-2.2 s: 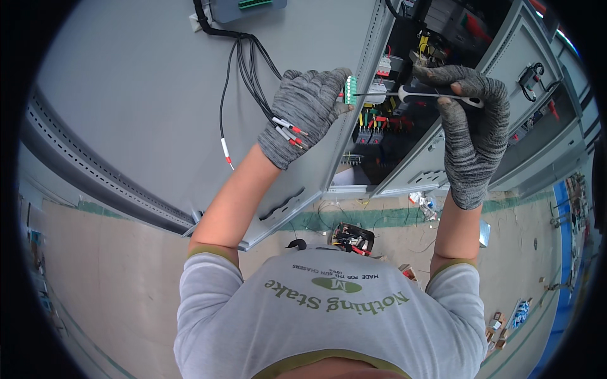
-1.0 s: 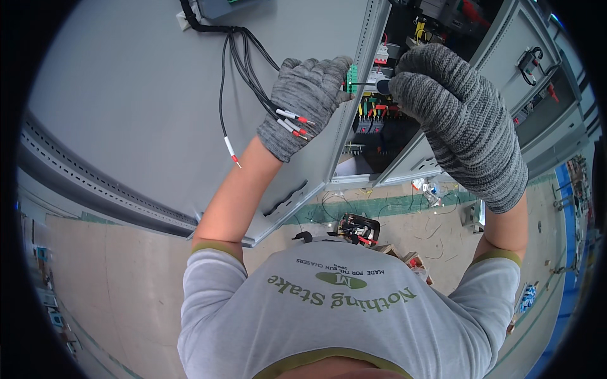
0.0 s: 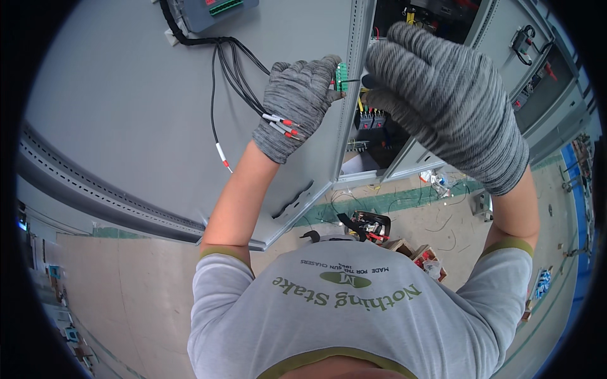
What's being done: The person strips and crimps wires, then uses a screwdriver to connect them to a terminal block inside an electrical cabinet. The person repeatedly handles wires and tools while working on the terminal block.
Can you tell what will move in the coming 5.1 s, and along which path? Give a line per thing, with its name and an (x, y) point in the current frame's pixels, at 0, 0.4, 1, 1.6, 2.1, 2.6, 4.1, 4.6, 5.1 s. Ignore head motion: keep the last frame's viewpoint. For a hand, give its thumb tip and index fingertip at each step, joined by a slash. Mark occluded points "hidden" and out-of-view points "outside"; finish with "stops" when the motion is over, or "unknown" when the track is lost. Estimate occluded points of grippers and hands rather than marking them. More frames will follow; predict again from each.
screwdriver: (368, 81) (355, 79) (379, 73) (380, 81) (385, 80) (379, 82) (385, 100) (359, 66) (373, 59)
green terminal block: (340, 75) (339, 75) (343, 75) (342, 75) (338, 75) (343, 77) (340, 78) (340, 75) (353, 75)
right hand: (388, 95)/(369, 61) (392, 88)/(365, 56) (392, 90)/(361, 48) (391, 97)/(380, 57) (398, 96)/(398, 67) (410, 104)/(394, 73) (409, 119)/(405, 89) (349, 78)/(353, 71) (360, 72)/(357, 68)

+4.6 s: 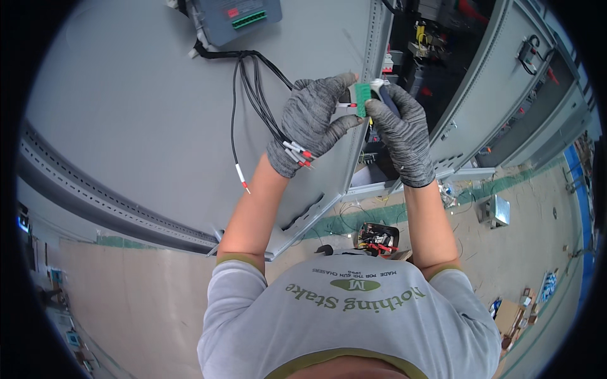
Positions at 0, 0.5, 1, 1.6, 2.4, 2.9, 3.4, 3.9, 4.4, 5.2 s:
screwdriver: (380, 89) (394, 83) (402, 84) (400, 85) (403, 74) (402, 79) (411, 82) (415, 86) stops
green terminal block: (362, 99) (375, 99) (382, 99) (381, 97) (383, 87) (377, 93) (384, 95) (390, 98) stops
black wire with red ferrule: (283, 79) (280, 77) (313, 97) (314, 92) (304, 87) (286, 67) (284, 67) (366, 104) stops
black wire with red ferrule: hidden (339, 138) (303, 100) (306, 96) (318, 94) (290, 74) (289, 72) (289, 73) (293, 75) (296, 68)
left hand: (357, 120)/(354, 79) (342, 112)/(344, 104) (321, 135)/(330, 126) (338, 123)/(335, 115) (336, 107)/(339, 97) (347, 92)/(348, 81) (349, 93)/(347, 86) (360, 85)/(356, 78) (361, 77)/(362, 75) (358, 70)/(362, 59)
right hand: (371, 102)/(374, 93) (382, 97)/(378, 91) (389, 97)/(383, 92) (387, 98)/(383, 94) (391, 83)/(381, 79) (384, 94)/(380, 85) (389, 96)/(388, 86) (398, 94)/(388, 86) stops

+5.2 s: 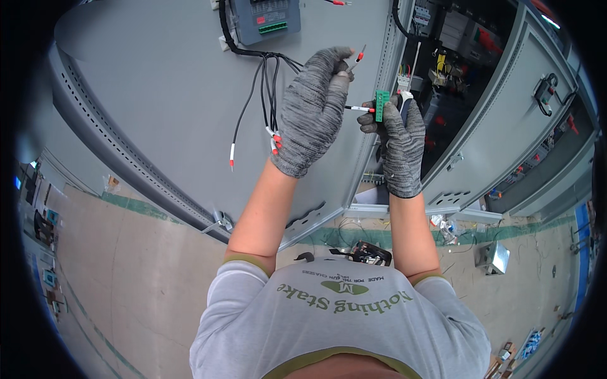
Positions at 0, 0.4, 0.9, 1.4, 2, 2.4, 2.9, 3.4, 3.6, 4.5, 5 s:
screwdriver: (406, 98) (404, 95) (400, 97) (401, 97) (399, 97) (395, 98) (393, 104) (393, 113) (394, 112) (386, 117) (391, 181)
green terminal block: (381, 105) (380, 103) (384, 106) (383, 107) (378, 108) (372, 106) (370, 110) (370, 120) (372, 117) (362, 120) (325, 148)
black wire with red ferrule: (357, 108) (353, 105) (294, 70) (294, 71) (295, 77) (296, 76) (307, 93) (310, 99) (313, 98) (294, 77) hidden
black wire with red ferrule: (296, 67) (291, 69) (298, 80) (298, 80) (300, 87) (301, 87) (312, 99) (316, 106) (320, 106) (297, 83) hidden
left hand: (345, 74)/(351, 66) (349, 92)/(344, 84) (346, 111)/(349, 99) (354, 109)/(352, 99) (357, 108)/(355, 101) (355, 110)/(354, 99) (352, 115)/(357, 117) (351, 117)/(355, 118) (344, 122)/(350, 121) (337, 106)/(339, 104) (334, 109)/(338, 106)
right hand: (387, 102)/(382, 97) (388, 100)/(380, 98) (390, 105)/(385, 100) (389, 104)/(387, 99) (386, 104)/(384, 102) (379, 104)/(377, 105) (377, 108)/(372, 113) (376, 118)/(373, 120) (376, 119)/(375, 119) (366, 121)/(368, 120) (382, 185)/(389, 179)

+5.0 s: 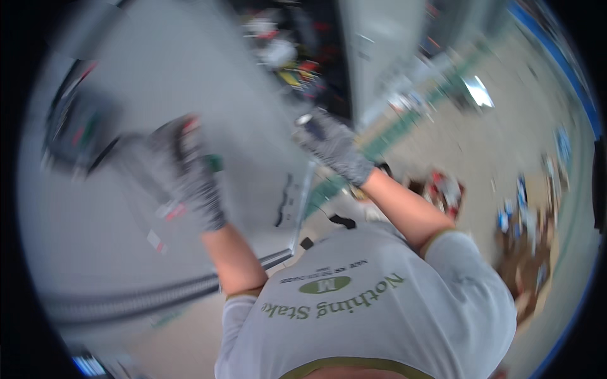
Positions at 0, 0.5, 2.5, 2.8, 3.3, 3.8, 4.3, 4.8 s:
screwdriver: (307, 123) hidden (381, 156) (316, 135) (287, 147) (296, 114) (293, 116) (302, 117)
green terminal block: (214, 163) (187, 163) (181, 178) hidden hidden hidden hidden hidden
black wire with red ferrule: hidden hidden hidden (146, 129) (144, 142) stops
yellow-handled cutting pliers: hidden hidden (357, 154) (273, 137) (255, 135) (256, 110) (249, 115) (261, 110)
left hand: (189, 126)/(190, 119) (170, 137)/(165, 130) (157, 160)/(149, 147) (195, 120)/(190, 109) (194, 133)/(193, 124) (198, 116)/(199, 105) stops
right hand: (302, 135)/(304, 122) (410, 241)/(413, 243) (372, 157)/(366, 150) (293, 147)/(281, 140) (262, 177)/(250, 158) (277, 140)/(253, 115) (279, 150)/(244, 124) (289, 136)/(259, 107)

